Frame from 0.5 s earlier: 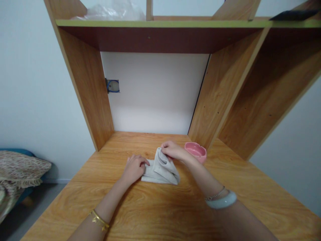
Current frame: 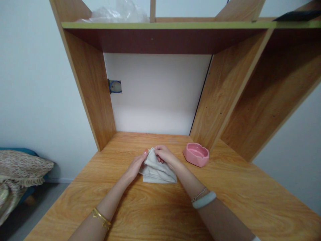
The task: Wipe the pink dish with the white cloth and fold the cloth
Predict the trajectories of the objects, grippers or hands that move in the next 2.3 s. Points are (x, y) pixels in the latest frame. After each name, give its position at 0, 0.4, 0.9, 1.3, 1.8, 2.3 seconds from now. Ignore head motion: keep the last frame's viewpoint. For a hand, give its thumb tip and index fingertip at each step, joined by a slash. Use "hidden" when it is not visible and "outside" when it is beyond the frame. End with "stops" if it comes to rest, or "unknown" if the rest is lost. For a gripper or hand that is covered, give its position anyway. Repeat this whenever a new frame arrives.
white cloth: (157, 169) (157, 169) (156, 169) (163, 172) (201, 180) (205, 178)
left hand: (148, 153)/(150, 164) (144, 159)/(145, 164) (143, 162)/(142, 166) (144, 160)/(141, 160) (145, 162)/(144, 160) (147, 161)/(147, 161)
right hand: (155, 155)/(153, 156) (163, 159)/(155, 153) (170, 165)/(167, 158) (180, 171)/(175, 164) (219, 180)/(215, 180) (212, 166)/(208, 169)

